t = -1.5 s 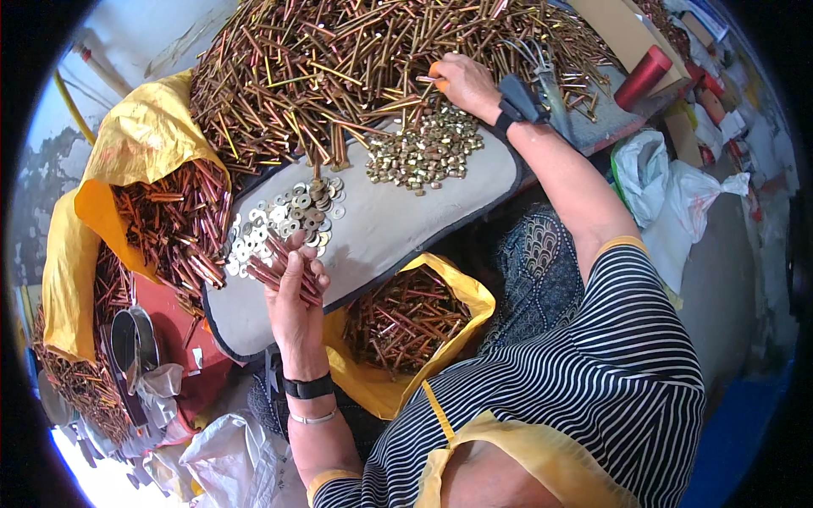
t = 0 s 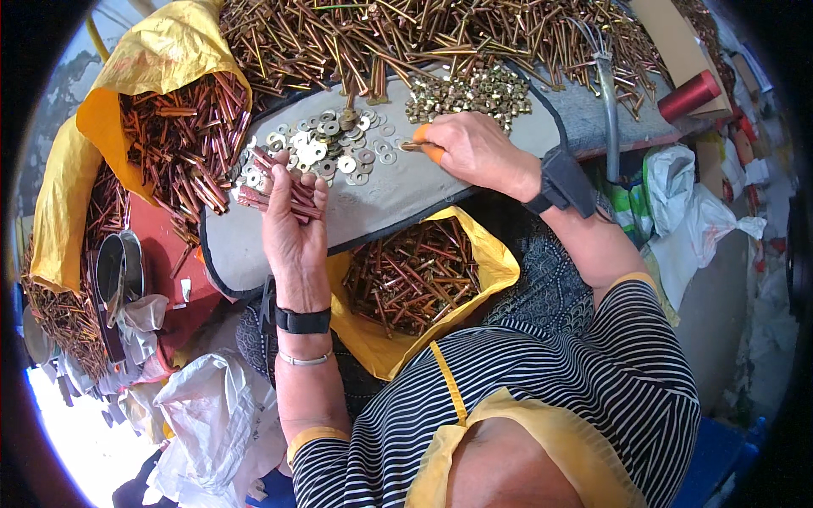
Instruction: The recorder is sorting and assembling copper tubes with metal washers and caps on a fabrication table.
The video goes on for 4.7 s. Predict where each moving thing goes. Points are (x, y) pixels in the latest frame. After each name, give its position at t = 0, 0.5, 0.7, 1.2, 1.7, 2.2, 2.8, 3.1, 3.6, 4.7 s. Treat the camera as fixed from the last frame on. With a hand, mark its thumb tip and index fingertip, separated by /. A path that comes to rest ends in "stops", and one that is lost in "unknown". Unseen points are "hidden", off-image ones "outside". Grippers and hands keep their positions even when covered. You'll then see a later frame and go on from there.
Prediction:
bunch of copper tubes: (282, 190) (298, 196) (290, 204) (286, 204) (310, 199) (309, 201) (308, 204) (348, 205) (355, 206) (366, 215)
long brass-coloured bolt: (413, 146) (419, 138) (422, 135) (413, 141) (402, 149) (356, 151) (311, 155) (377, 172) (391, 178) (401, 187)
left hand: (271, 173)/(281, 158) (288, 171)/(300, 153) (283, 177)/(289, 157) (282, 177)/(289, 164) (316, 172)/(323, 164) (371, 196)/(372, 178) (316, 177)/(326, 159) (376, 189)/(388, 181) (388, 198)/(403, 193) (392, 214)/(402, 205)
right hand: (428, 146)/(427, 138) (436, 139)/(433, 139) (440, 132)/(439, 128) (417, 155)/(415, 149) (425, 153)/(401, 138) (354, 227)/(329, 188) (460, 144)/(456, 136) (436, 129)/(425, 127) (422, 149)/(397, 146) (416, 162)/(426, 153)

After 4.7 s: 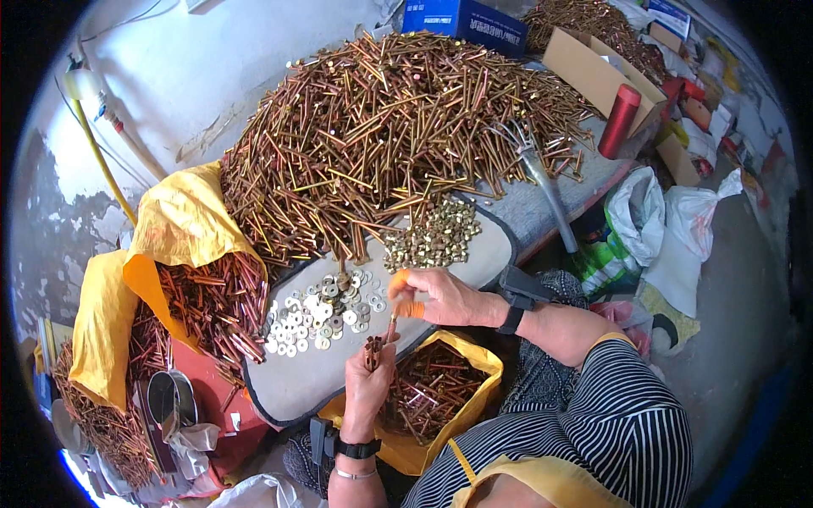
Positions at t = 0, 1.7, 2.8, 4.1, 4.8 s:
bunch of copper tubes: (372, 353) (376, 354) (327, 347) (332, 354) (367, 343)
long brass-coloured bolt: hidden hidden (355, 229) (383, 312) (328, 415)
left hand: (391, 348)/(398, 340) (396, 352)/(399, 344) (328, 334)/(332, 319) (326, 335)/(329, 327) (387, 333)/(389, 319)
right hand: (395, 309)/(402, 299) (395, 321)/(397, 320) (372, 236)/(369, 233) (401, 313)/(387, 305) (371, 378)/(352, 334)

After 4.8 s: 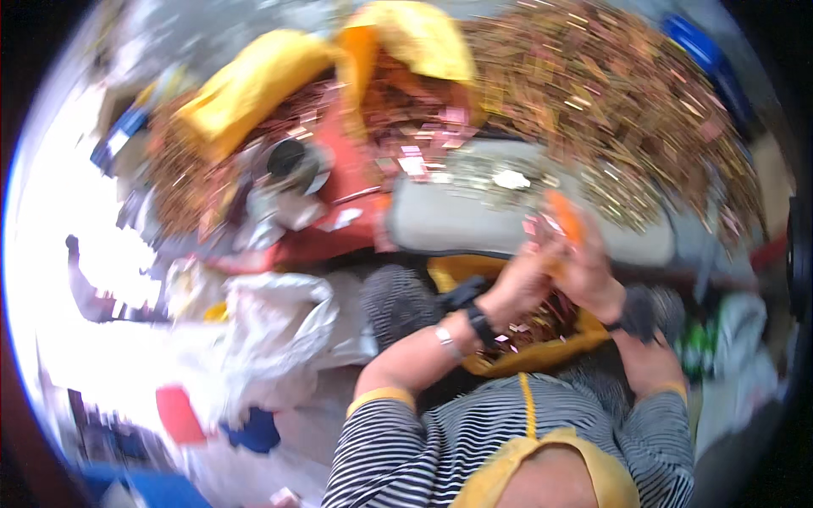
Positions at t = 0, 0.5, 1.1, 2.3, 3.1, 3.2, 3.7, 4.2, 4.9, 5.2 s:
bunch of copper tubes: (536, 230) (374, 325) (404, 328) (393, 333) (370, 345) (378, 338) (387, 347) (392, 338) (374, 345) hidden
long brass-coloured bolt: (461, 263) (383, 296) (425, 310) (404, 311) (378, 327) (387, 320) (398, 326) (403, 318) (370, 321) hidden
left hand: (560, 233)/(565, 226) (387, 316)/(400, 299) (421, 327)/(437, 314) (403, 325)/(418, 308) (380, 338)/(393, 331) (385, 335)/(397, 328) (383, 343)/(396, 333) (401, 331)/(414, 328) (368, 345)/(380, 330) outside
right hand: (540, 252)/(554, 206) (570, 210)/(556, 198) (537, 203)/(525, 199) (549, 191)/(538, 186) (562, 216)/(556, 199) (565, 217)/(557, 203) unknown

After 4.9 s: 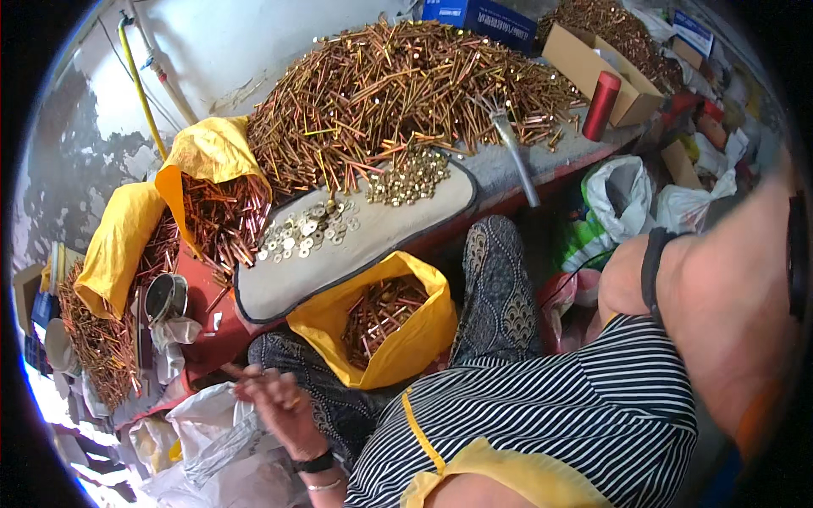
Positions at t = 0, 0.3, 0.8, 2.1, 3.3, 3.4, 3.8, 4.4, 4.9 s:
bunch of copper tubes: (246, 389) hidden hidden (248, 246) (283, 252) (283, 254) (289, 251) (298, 249) (305, 253)
long brass-coloured bolt: (234, 371) hidden hidden (249, 229) (276, 228) (276, 229) (283, 227) (291, 224) (308, 230)
left hand: (242, 391)/(245, 376) outside/(216, 499) (325, 418)/(322, 388) (253, 234)/(265, 228) (277, 236)/(285, 229) (280, 237)/(288, 230) (284, 236)/(293, 227) (293, 233)/(300, 226) (306, 236)/(318, 232)

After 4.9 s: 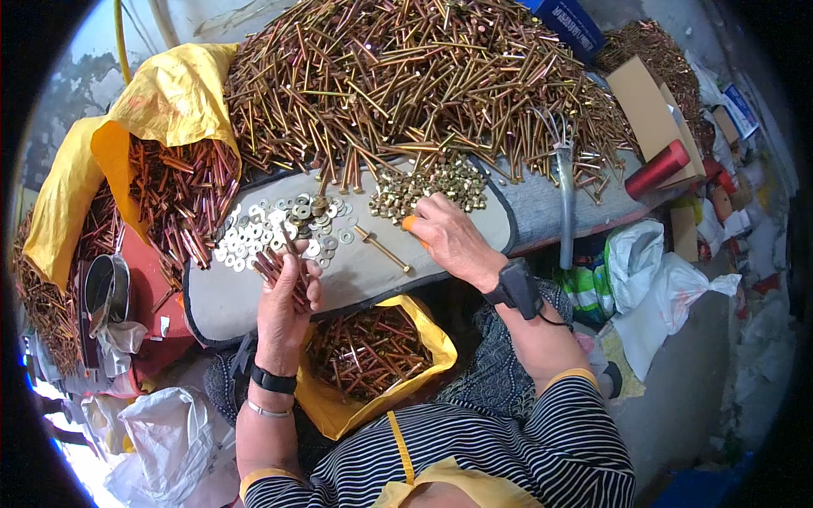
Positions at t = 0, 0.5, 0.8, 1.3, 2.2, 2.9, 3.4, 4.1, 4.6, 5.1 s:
bunch of copper tubes: (282, 276) (294, 271) (315, 261) (354, 279) (357, 287) (369, 281) (371, 287) (365, 286) (359, 293) (361, 292)
long brass-coloured bolt: (288, 243) (326, 251) (350, 256) (390, 265) (396, 274) (394, 269) (397, 274) (387, 269) (391, 276) (391, 276)
left hand: (286, 255)/(302, 244) (312, 266)/(327, 256) (331, 260)/(342, 257) (375, 287)/(382, 291) (383, 296)/(391, 303) (382, 292)/(381, 289) (390, 294)/(389, 289) (376, 298)/(376, 286) stops
right hand: (424, 231)/(417, 227) (418, 233)/(412, 226) (435, 212)/(428, 203) (400, 245)/(398, 236) (407, 252)/(403, 246) (406, 251)/(407, 247) (410, 252)/(413, 249) (400, 255)/(405, 254) (405, 257)/(416, 253) (403, 254)/(409, 255)

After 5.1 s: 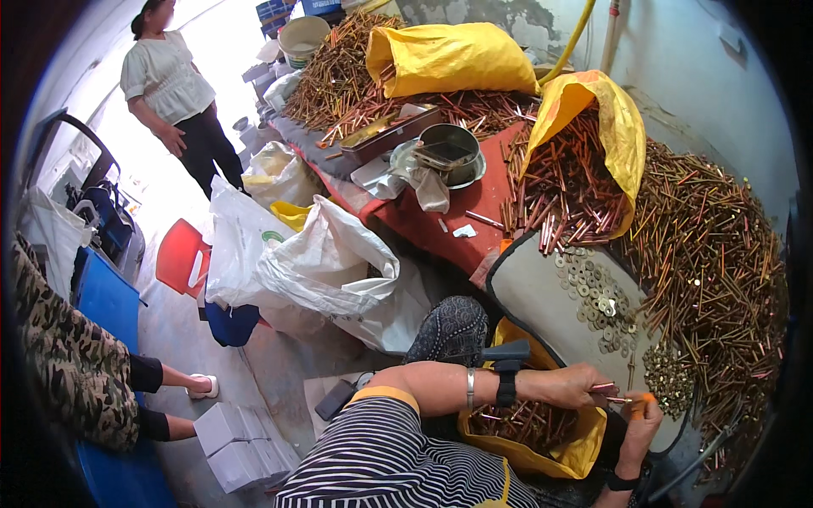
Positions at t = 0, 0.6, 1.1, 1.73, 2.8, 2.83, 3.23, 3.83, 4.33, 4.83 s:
bunch of copper tubes: (602, 389) (600, 391) (594, 391) (588, 386) (586, 329) (585, 329) (585, 332) (596, 364) (576, 324) (616, 354)
long brass-coloured bolt: (619, 400) (615, 399) (609, 403) (601, 393) hidden hidden hidden hidden hidden hidden
long brass-coloured bolt: (631, 370) (631, 370) (631, 370) (631, 370) (620, 377) (621, 378) (620, 380) (608, 336) (597, 302) (610, 345)
left hand: (604, 401)/(606, 396) (599, 403)/(601, 397) (594, 406)/(602, 400) (580, 397)/(594, 391) (600, 325)/(607, 323) (598, 321)/(606, 319) (601, 324)/(604, 322) (606, 382)/(611, 377) (596, 310)/(603, 308) (618, 359)/(623, 362)
right hand: (635, 397)/(631, 401) (630, 393)/(628, 393) (625, 402)/(624, 401) (612, 395)/(620, 392) (622, 397)/(624, 389) (623, 398)/(626, 390) (621, 398)/(626, 392) (593, 387)/(629, 362) (646, 383)/(647, 377) (659, 380)/(658, 375)

